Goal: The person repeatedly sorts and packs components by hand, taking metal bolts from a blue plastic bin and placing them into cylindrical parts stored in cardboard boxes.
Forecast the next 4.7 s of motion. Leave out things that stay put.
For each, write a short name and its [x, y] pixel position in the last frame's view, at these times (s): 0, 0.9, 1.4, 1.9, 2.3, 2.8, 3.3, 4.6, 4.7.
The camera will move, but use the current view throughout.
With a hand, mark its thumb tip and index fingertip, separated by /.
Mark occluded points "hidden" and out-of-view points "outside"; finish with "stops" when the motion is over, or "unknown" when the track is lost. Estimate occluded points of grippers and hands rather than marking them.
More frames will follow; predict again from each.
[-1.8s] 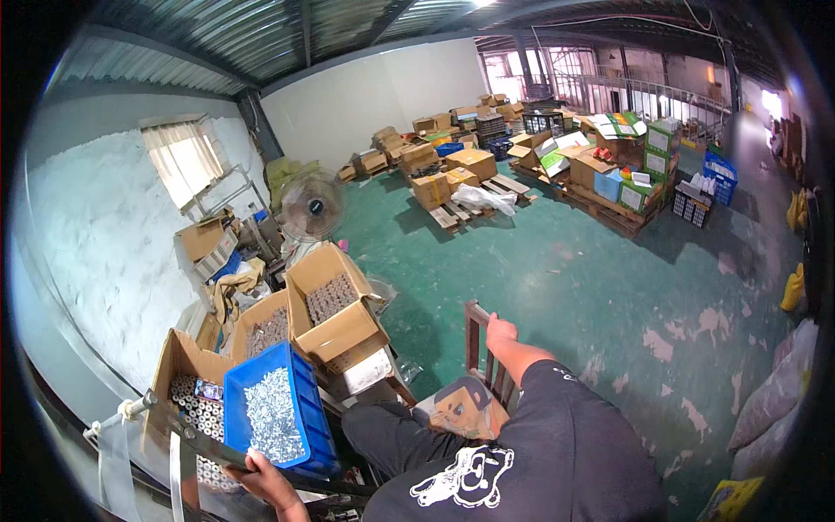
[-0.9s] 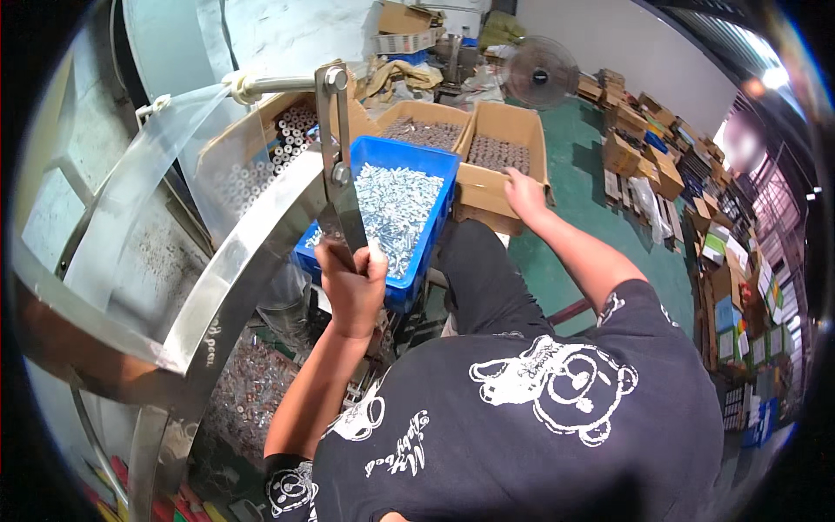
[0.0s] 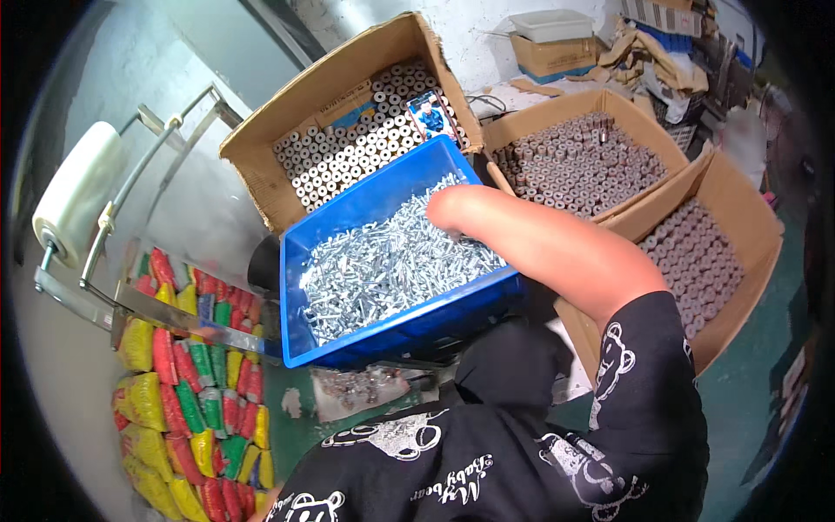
handful of silver bolts: hidden hidden hidden [454, 229] [455, 220] [428, 206] [369, 235] [385, 227] [385, 227]
left hand: [275, 427]/[266, 398] [274, 441]/[260, 424] [290, 446]/[280, 437] [314, 470]/[310, 469] [335, 481]/[335, 484] [325, 480]/[329, 487] [299, 398]/[295, 381] [327, 329]/[330, 327] [327, 329]/[330, 327]
right hand: [459, 234]/[453, 224] [461, 239]/[452, 226] [463, 239]/[457, 231] [462, 239]/[460, 226] [458, 233]/[461, 224] [410, 203]/[419, 207] [379, 237]/[383, 235] [388, 232]/[385, 226] [388, 231]/[385, 226]

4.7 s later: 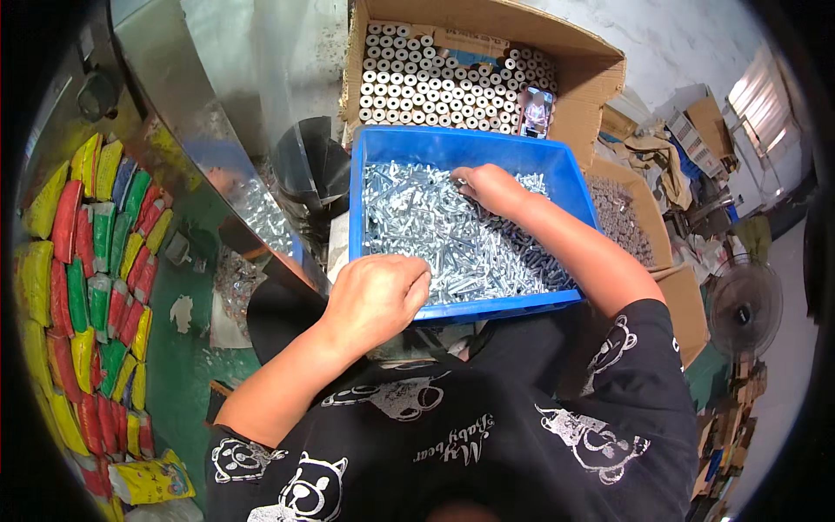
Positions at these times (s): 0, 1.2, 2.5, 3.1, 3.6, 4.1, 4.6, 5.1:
handful of silver bolts: [459, 183] [325, 153] hidden hidden hidden hidden hidden hidden
left hand: [423, 279]/[419, 276] [426, 281]/[418, 281] [530, 107]/[553, 107] [510, 99]/[538, 112] [518, 80]/[536, 70] [432, 177]/[443, 156] [366, 276]/[379, 264] [371, 282]/[382, 268]
right hand: [463, 189]/[458, 181] [342, 114]/[337, 118] [591, 321]/[593, 314] [624, 304]/[623, 300] [644, 298]/[655, 291] [629, 289]/[639, 289] [643, 294]/[651, 293] [642, 291]/[650, 288]

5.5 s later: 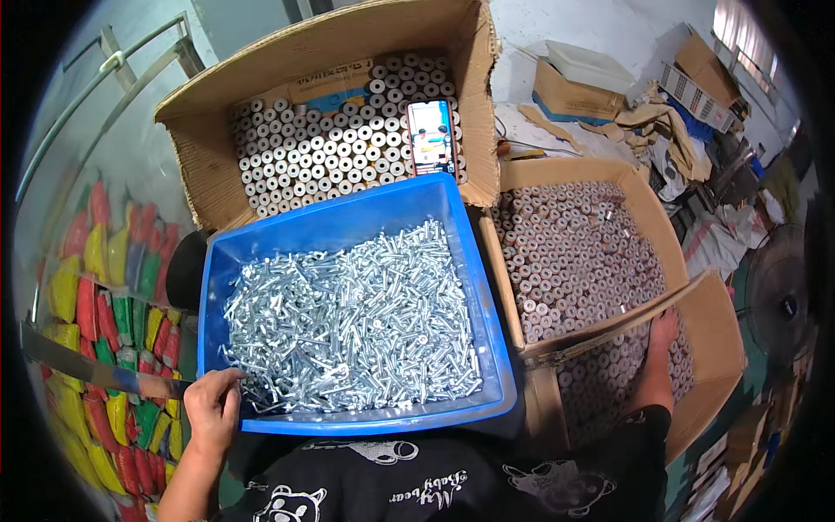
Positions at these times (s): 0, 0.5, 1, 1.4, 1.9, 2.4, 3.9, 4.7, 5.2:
small bunch of metal cylinders: hidden hidden [621, 333] [690, 262] hidden hidden hidden hidden hidden
left hand: [231, 388]/[238, 377] [225, 383]/[231, 372] [231, 380]/[239, 368] [229, 382]/[237, 369] [237, 394]/[242, 382] [244, 392]/[246, 382] [255, 395]/[260, 393] [265, 383]/[268, 381] [249, 381]/[255, 373]
right hand: [661, 307]/[669, 304] [641, 318]/[652, 307] [626, 341]/[639, 344] [686, 259]/[688, 264] [645, 245]/[645, 242] [645, 264]/[639, 248] [364, 111]/[372, 98] [345, 255]/[329, 232] [420, 291]/[401, 266]

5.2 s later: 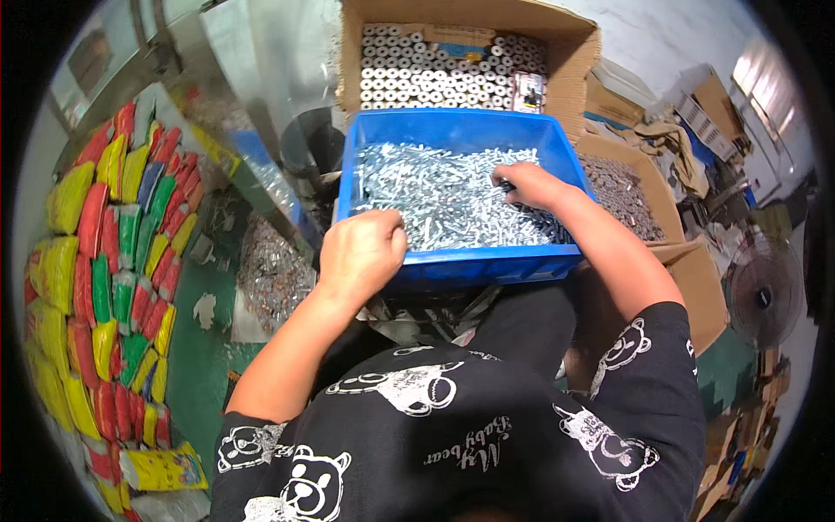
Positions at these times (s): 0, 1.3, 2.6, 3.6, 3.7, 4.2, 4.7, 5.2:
handful of silver bolts: [504, 184] [454, 160] hidden hidden hidden hidden hidden hidden
small bunch of metal cylinders: hidden hidden hidden [658, 264] [676, 264] [616, 168] [516, 70] [456, 85]
left hand: [398, 229]/[397, 227] [397, 239]/[399, 237] [376, 235]/[380, 225] [360, 231]/[354, 219] [367, 228]/[371, 226] [382, 240]/[387, 236] [402, 245]/[405, 247] [405, 251]/[408, 253]
right hand: [511, 200]/[499, 179] [453, 163]/[448, 160] [584, 151]/[575, 148] [649, 276]/[655, 260] [680, 245]/[675, 240] [630, 224]/[629, 225] [511, 74]/[508, 66] [478, 77]/[484, 67]

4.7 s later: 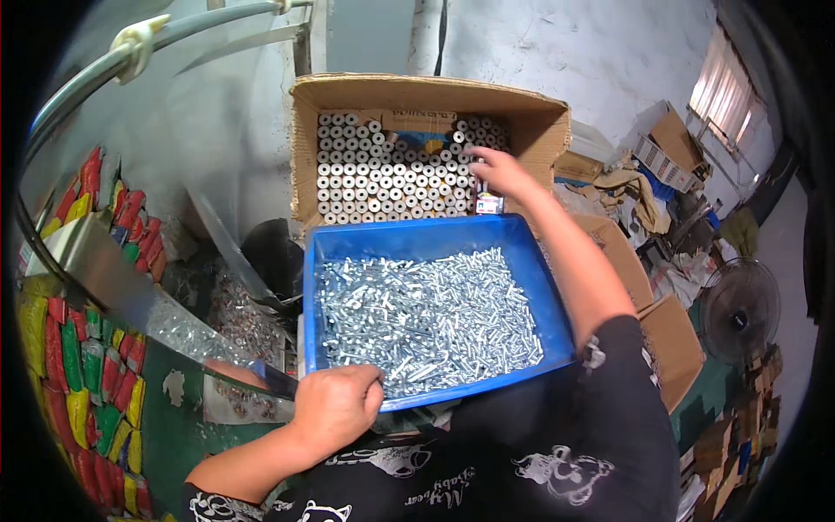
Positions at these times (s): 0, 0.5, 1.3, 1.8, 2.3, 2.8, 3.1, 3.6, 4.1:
small bunch of metal cylinders: [475, 161] [413, 189] [283, 260] hidden hidden hidden hidden hidden hidden
left hand: [372, 384]/[376, 383] [376, 389]/[379, 388] [368, 378]/[370, 373] [371, 372]/[374, 369] [377, 372]/[384, 365] [463, 191]/[483, 180] [451, 178]/[473, 170] [476, 203]/[473, 200] [398, 360]/[395, 346]
right hand: [470, 166]/[466, 156] [434, 164]/[440, 152] [339, 246]/[333, 227] [478, 304]/[467, 280] [466, 299]/[461, 289] [465, 307]/[455, 293] [462, 301]/[458, 298] [471, 299]/[467, 290] [480, 296]/[478, 288]

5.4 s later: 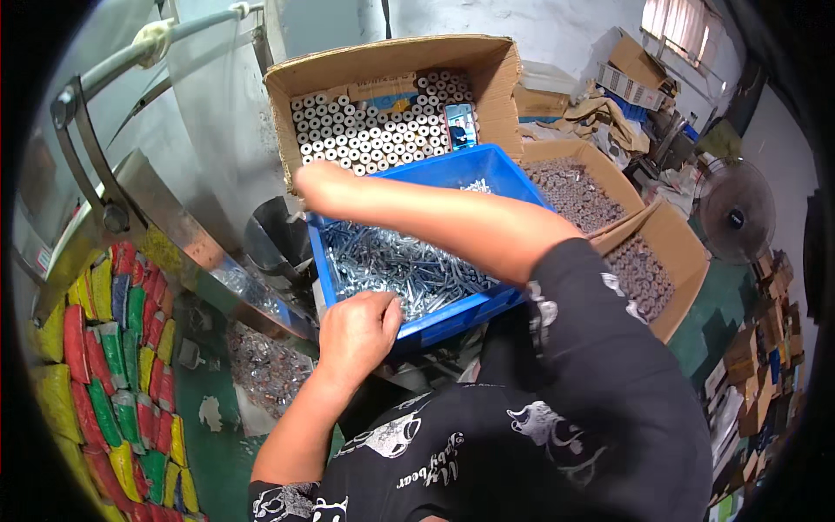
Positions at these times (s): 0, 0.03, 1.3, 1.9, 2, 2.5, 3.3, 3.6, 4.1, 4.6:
small bunch of metal cylinders: hidden hidden hidden hidden hidden [578, 176] [439, 116] [396, 118] [320, 127] hidden
left hand: [395, 303]/[389, 306] [396, 303]/[390, 304] [381, 303]/[377, 302] [361, 305]/[358, 307] [366, 305]/[364, 306] [375, 310]/[372, 311] [391, 312]/[386, 315] [394, 311]/[388, 318] [391, 310]/[384, 315] [390, 305]/[384, 307]
right hand: [311, 207]/[319, 195] [295, 206]/[302, 194] [579, 284]/[576, 277] [618, 286]/[617, 281] [615, 286]/[613, 283] [572, 178]/[568, 174] [446, 117]/[441, 111] [360, 113]/[360, 110] [317, 135]/[317, 136] [334, 201]/[328, 194]

